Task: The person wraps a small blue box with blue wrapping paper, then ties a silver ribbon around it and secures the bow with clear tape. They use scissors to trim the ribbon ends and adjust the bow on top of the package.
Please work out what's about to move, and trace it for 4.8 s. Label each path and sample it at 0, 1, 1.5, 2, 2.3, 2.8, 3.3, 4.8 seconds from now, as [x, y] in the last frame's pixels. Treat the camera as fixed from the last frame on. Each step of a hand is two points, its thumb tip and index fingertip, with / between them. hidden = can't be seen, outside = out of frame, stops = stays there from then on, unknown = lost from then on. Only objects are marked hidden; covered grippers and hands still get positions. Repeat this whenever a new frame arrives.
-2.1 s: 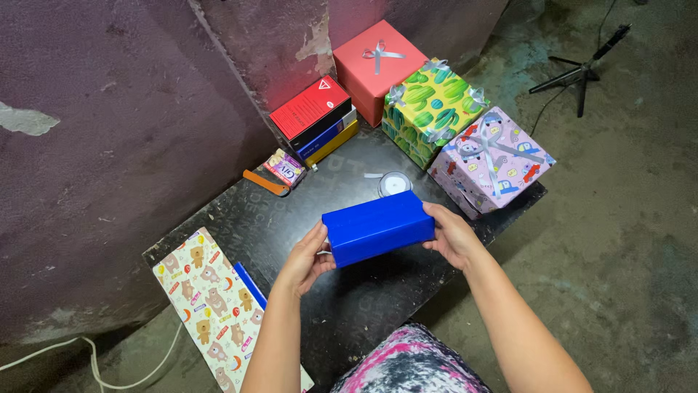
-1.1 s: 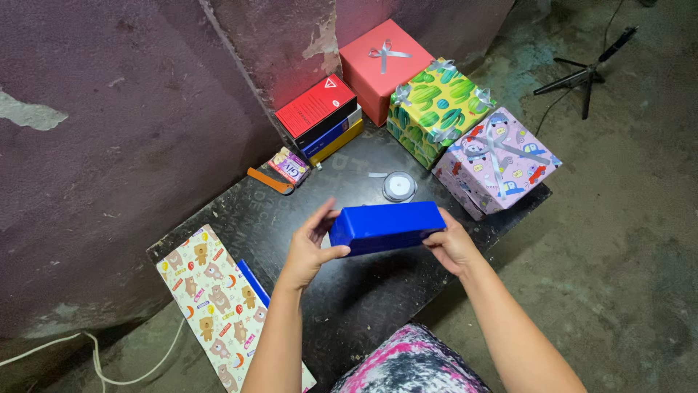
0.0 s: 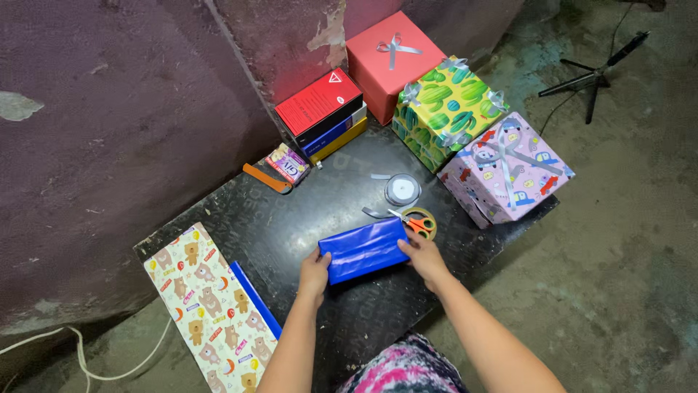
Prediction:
left hand: [329, 254]/[327, 244] [363, 263]/[352, 232] [373, 268]/[351, 236] [373, 262]/[362, 234] [367, 262]/[358, 235] [365, 262]/[351, 234] [364, 263]/[351, 233] [387, 182]/[381, 180]
right hand: [400, 243]/[401, 230] [387, 248]/[390, 224] [388, 256]/[394, 227] [383, 255]/[383, 229] [386, 259]/[378, 234] [389, 257]/[384, 231] [394, 260]/[383, 232] [407, 192]/[406, 177]

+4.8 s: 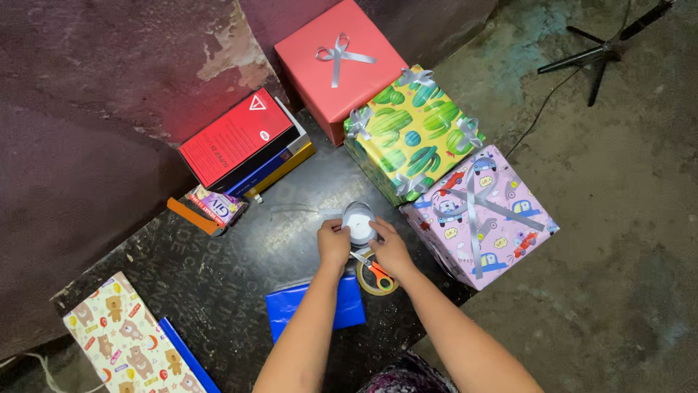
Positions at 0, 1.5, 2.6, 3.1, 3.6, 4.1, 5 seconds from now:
silver ribbon spool: [359, 226] [316, 349] outside outside outside outside outside
left hand: [347, 228]/[341, 222] [327, 316]/[325, 298] [317, 361]/[321, 340] [300, 360]/[307, 337] [288, 342]/[295, 328] [262, 349]/[291, 336] [288, 352]/[308, 331]
right hand: [370, 243]/[370, 222] [348, 317]/[347, 298] [327, 340]/[326, 331] [311, 390]/[307, 351] [314, 372]/[325, 365] [331, 360]/[340, 352] [357, 344]/[354, 338]

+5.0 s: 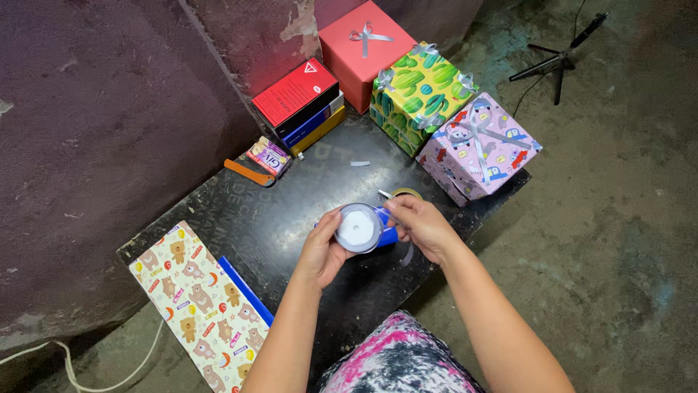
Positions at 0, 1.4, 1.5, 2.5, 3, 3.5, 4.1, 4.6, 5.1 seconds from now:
silver ribbon spool: [357, 228] [342, 284] [345, 287] [348, 280] stops
loose end of silver ribbon: hidden [367, 238] [368, 238] [362, 231] [367, 224] [363, 222] [360, 220] [359, 220] [359, 227]
left hand: [337, 215]/[349, 207] [338, 282]/[331, 271] [343, 282]/[336, 273] [353, 249]/[349, 240] [356, 242]/[356, 241] [349, 232]/[340, 225] [353, 243]/[352, 224] [349, 240]/[342, 238] [353, 233]/[352, 232]
right hand: [390, 206]/[386, 209] [388, 233]/[383, 224] [389, 232]/[385, 224] [379, 231]/[373, 223] [389, 225]/[385, 217] [390, 222]/[388, 215] [378, 230]/[377, 220] [380, 228]/[380, 219] [374, 228]/[373, 221]

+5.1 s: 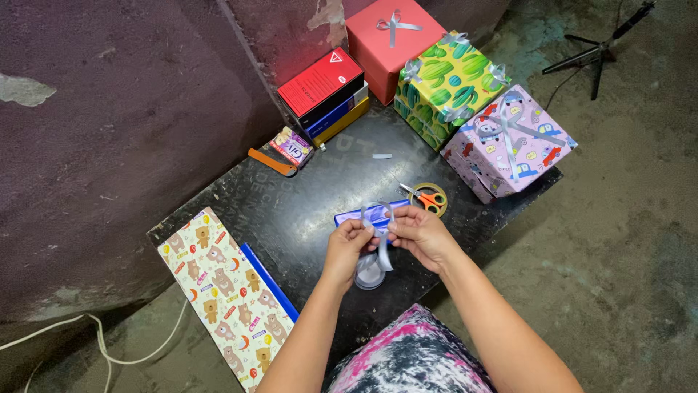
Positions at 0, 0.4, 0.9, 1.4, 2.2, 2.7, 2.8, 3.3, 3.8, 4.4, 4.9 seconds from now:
blue wrapped box: [373, 222] [373, 222] [373, 222] [373, 222] [373, 222] [373, 222] [373, 222] [373, 222] [366, 233] [335, 261] [327, 274]
loose end of silver ribbon: [377, 222] [377, 227] [375, 229] [368, 228] [371, 226] [372, 226] [373, 225] [364, 223] [340, 248] [332, 263] [329, 272]
left hand: [371, 228]/[370, 227] [368, 228]/[371, 230] [372, 237]/[374, 232] [363, 234]/[363, 228] [369, 233]/[371, 226] [371, 235]/[371, 228] [371, 234]/[371, 228] [364, 229]/[363, 226] [346, 248]/[342, 251] [338, 262]/[335, 259] [336, 274]/[323, 275]
right hand: [392, 223]/[392, 216] [392, 226]/[392, 214] [386, 226]/[386, 218] [380, 244]/[376, 231] [389, 237]/[384, 228] [380, 230]/[377, 223] [379, 225]/[381, 222] [369, 222]/[372, 219] [385, 230]/[385, 203] [356, 243]/[335, 231] [335, 269]/[330, 265]

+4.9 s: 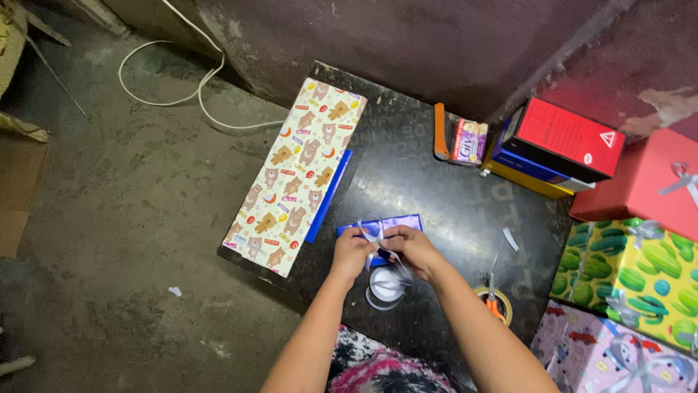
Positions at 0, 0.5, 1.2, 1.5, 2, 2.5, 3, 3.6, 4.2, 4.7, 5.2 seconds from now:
left hand: [376, 246]/[368, 232] [380, 249]/[363, 237] [380, 256]/[375, 247] [374, 259]/[377, 248] [376, 251]/[376, 246] [375, 255]/[378, 251] [372, 263]/[379, 255] [378, 259]/[378, 252] [373, 242]/[357, 226] [376, 230]/[372, 222] [372, 233]/[375, 235]
right hand: [385, 243]/[384, 236] [386, 246]/[395, 238] [382, 248]/[394, 244] [390, 252]/[391, 250] [388, 253]/[398, 245] [388, 257]/[387, 246] [389, 265]/[383, 247] [385, 231]/[386, 227] [392, 234]/[391, 227] [390, 235]/[389, 232] [392, 247]/[392, 234]

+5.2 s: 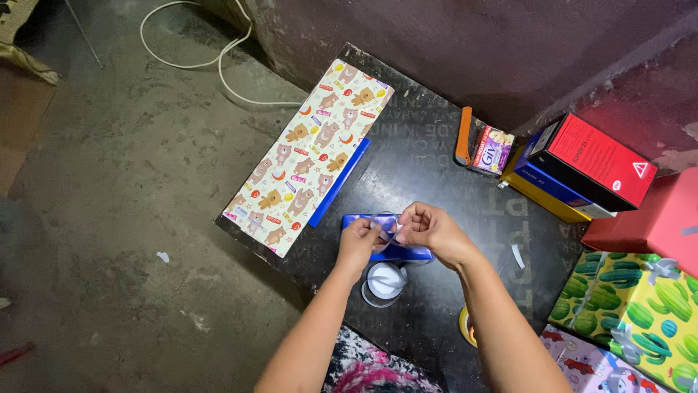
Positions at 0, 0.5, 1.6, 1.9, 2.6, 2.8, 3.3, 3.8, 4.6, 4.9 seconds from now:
loose end of silver ribbon: [389, 229] [388, 232] [382, 238] [380, 238] [377, 233] [378, 237] [381, 240] [387, 241] [392, 242] [388, 247]
left hand: [379, 225]/[381, 228] [375, 230]/[378, 231] [375, 237]/[377, 234] [376, 237]/[376, 236] [380, 244]/[380, 237] [379, 243]/[378, 236] [383, 251]/[383, 244] [384, 257]/[383, 245] [389, 258]/[388, 242] [388, 257]/[390, 250]
right hand: [402, 239]/[404, 226] [396, 227]/[405, 215] [393, 234]/[395, 233] [392, 230]/[397, 229] [393, 245]/[395, 234] [394, 249]/[397, 236] [400, 267]/[401, 249] [396, 259]/[401, 247] [400, 259]/[399, 254] [401, 266]/[398, 257]

